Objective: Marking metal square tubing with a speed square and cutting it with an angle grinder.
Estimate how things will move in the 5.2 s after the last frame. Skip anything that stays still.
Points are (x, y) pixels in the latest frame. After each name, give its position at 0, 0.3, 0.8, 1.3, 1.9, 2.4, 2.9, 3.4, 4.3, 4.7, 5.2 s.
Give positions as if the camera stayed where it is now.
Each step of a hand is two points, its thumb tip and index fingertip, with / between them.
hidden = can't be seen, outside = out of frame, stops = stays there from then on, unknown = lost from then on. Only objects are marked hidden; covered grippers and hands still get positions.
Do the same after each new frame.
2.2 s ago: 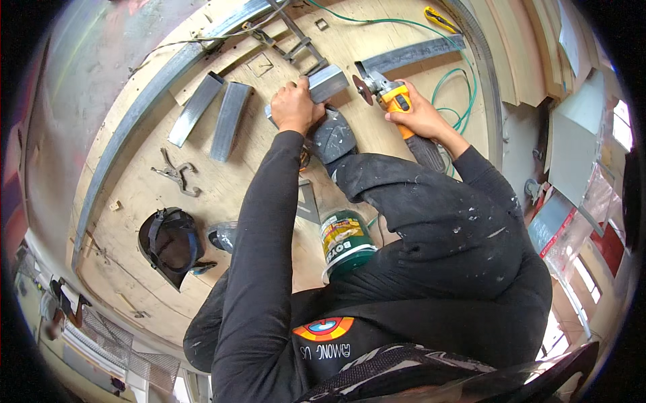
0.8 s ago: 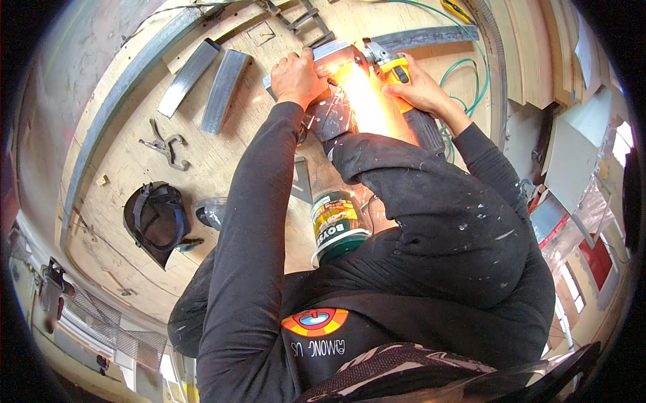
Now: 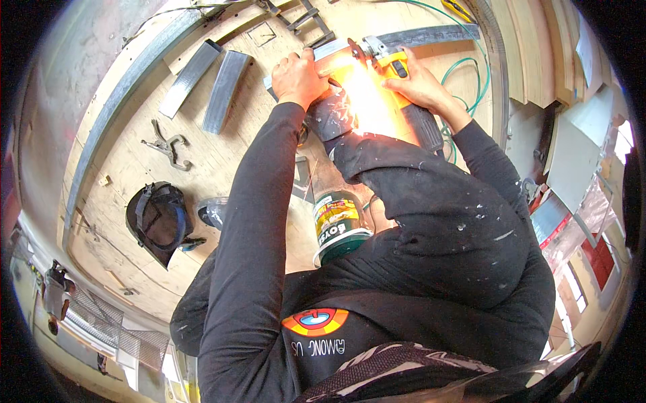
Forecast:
yellow angle grinder: (398, 75) (406, 94) (393, 75) (409, 97) (397, 81) (397, 86) (396, 88) (395, 94) (407, 100) (396, 88) (394, 85)
right hand: (385, 83)/(401, 49) (394, 101)/(406, 74) (380, 82)/(397, 47) (398, 107)/(412, 74) (386, 87)/(398, 62) (385, 93)/(400, 64) (384, 95)/(400, 69) (385, 101)/(400, 73) (396, 105)/(413, 77) (381, 96)/(402, 69) (382, 91)/(399, 60)

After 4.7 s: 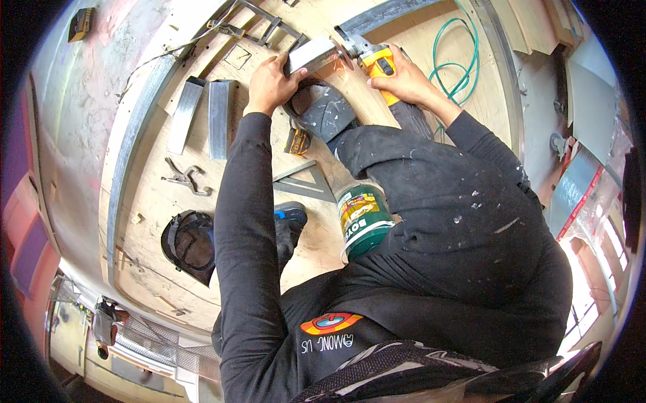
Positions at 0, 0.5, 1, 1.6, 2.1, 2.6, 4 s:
yellow angle grinder: (385, 72) (381, 69) (392, 84) (387, 77) (406, 82) (417, 94) (434, 81)
short square metal tube: (302, 59) (299, 59) (302, 64) (306, 65) (241, 83) (208, 119) (246, 115)
left hand: (306, 70)/(286, 54) (305, 71)/(284, 56) (300, 66)/(286, 59) (306, 67)/(291, 60) (253, 98)/(220, 93) (229, 128)/(189, 125) outside
right hand: (371, 84)/(386, 50) (370, 78)/(379, 42) (378, 94)/(390, 62) (374, 86)/(388, 50) (418, 60)/(398, 70) (425, 91)/(405, 87) (421, 99)/(434, 102)

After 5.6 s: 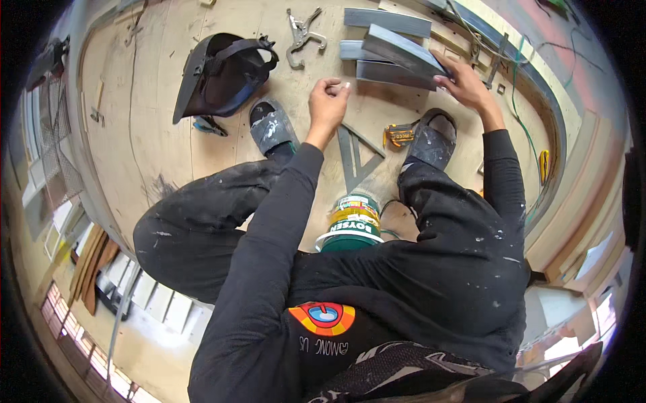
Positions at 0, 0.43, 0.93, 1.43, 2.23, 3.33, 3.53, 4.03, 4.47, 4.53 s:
long square metal tube: (406, 53) (397, 58) (409, 69) (413, 69) (413, 69) (413, 69) (413, 69) (415, 71) (406, 68) (404, 68)
yellow and black tape measure: (401, 134) (401, 134) (401, 134) (398, 127) (393, 116) (454, 80) (467, 80) (467, 81) stops
small yellow marking pen: hidden hidden hidden hidden hidden (456, 63) (470, 62) (467, 64) (472, 69) (472, 69)
left hand: (344, 84)/(335, 82) (354, 92)/(346, 91) (333, 100)/(327, 99) (375, 118)/(373, 111) (371, 123)/(368, 117) (326, 65)/(326, 71) (335, 60)/(325, 64) (393, 76)/(395, 51) (389, 69)/(387, 52) (393, 66)/(390, 54)
right hand: (435, 80)/(429, 50) (437, 72)/(428, 53) (417, 77)/(404, 52) (387, 142)/(384, 137) (395, 127)/(397, 110) (442, 83)/(452, 67) (454, 81)/(464, 65) (457, 86)/(465, 72) (459, 89)/(468, 76) (459, 89)/(469, 78)

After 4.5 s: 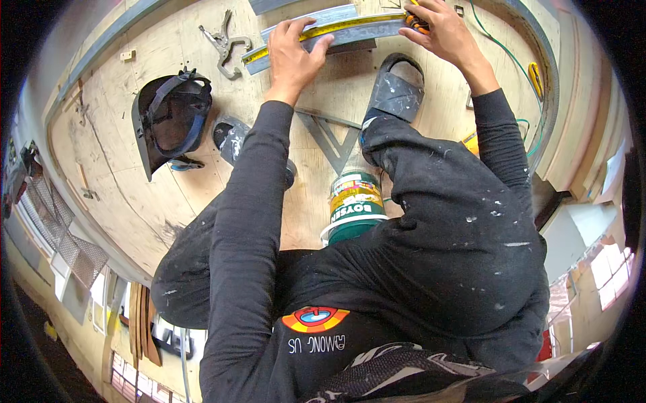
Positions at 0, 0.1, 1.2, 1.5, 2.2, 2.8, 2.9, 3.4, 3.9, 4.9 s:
yellow and black tape measure: (418, 21) (418, 21) (429, 35) (429, 35) (429, 35) (429, 35) (429, 35) (429, 35) (429, 35) (432, 66)
small yellow marking pen: (414, 3) (414, 3) (382, 27) (365, 29) (361, 32) (359, 30) (359, 29) (364, 32) hidden hidden
left hand: (324, 39)/(314, 23) (327, 34)/(318, 23) (336, 28)/(329, 28) (337, 28)/(330, 28) unknown
right hand: (408, 30)/(413, 13) (409, 31)/(415, 15) (383, 40)/(381, 24) (362, 35)/(360, 26) (356, 32)/(357, 27) (354, 31)/(358, 26) (354, 35)/(358, 30) (356, 32)/(359, 26) (353, 32)/(355, 25) (427, 77)/(431, 48)

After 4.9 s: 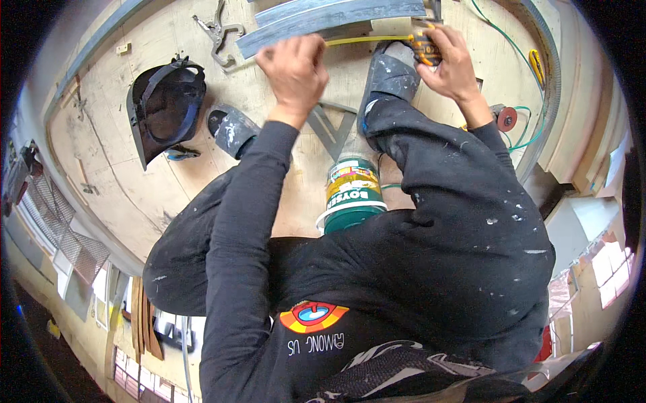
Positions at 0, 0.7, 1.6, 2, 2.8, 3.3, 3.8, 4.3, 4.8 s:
yellow and black tape measure: (426, 47) (442, 81) stops
grey triangular speed square: (332, 126) (332, 126) (322, 44) stops
small yellow marking pen: hidden hidden hidden (351, 25) hidden hidden hidden (341, 17) (339, 13)
left hand: (318, 51)/(321, 47) (326, 85)/(328, 71) (292, 18)/(292, 12) (293, 18)/(293, 14) (293, 20)/(293, 14) (293, 20)/(292, 15) (312, 24)/(292, 21) stops
right hand: (422, 60)/(425, 30) (430, 85)/(439, 67) (364, 30)/(360, 16) (353, 30)/(353, 21) (349, 33)/(347, 24) (347, 34)/(347, 25) (346, 34)/(348, 28) (342, 21)/(346, 17) (339, 15)/(341, 12)

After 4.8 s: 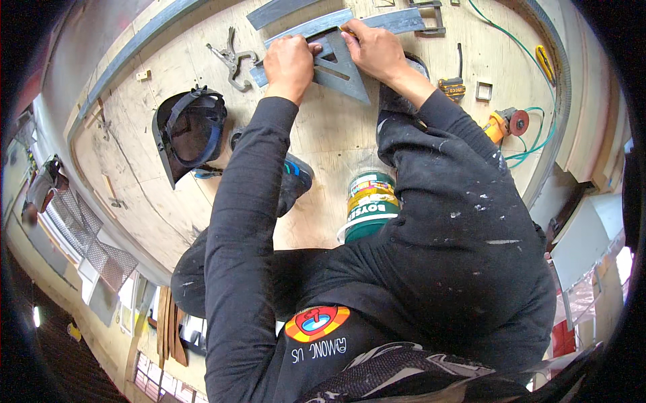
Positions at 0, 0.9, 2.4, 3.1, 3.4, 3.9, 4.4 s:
grey triangular speed square: (332, 64) (330, 64) (320, 50) (323, 49) (324, 51) (324, 51) (331, 70)
small yellow marking pen: (344, 32) (364, 5) (361, 9) (342, 26) (344, 30) (346, 37) hidden
left hand: (322, 43)/(301, 47) (303, 43)/(299, 38) (307, 67)/(306, 26) (306, 67)/(308, 25) (308, 67)/(309, 26) (306, 68)/(306, 26) (300, 78)/(308, 34)
right hand: (344, 35)/(346, 31) (379, 35)/(367, 12) (380, 34)/(370, 16) (351, 24)/(356, 23) (343, 18)/(351, 20) (349, 18)/(352, 21) (384, 44)/(376, 21)

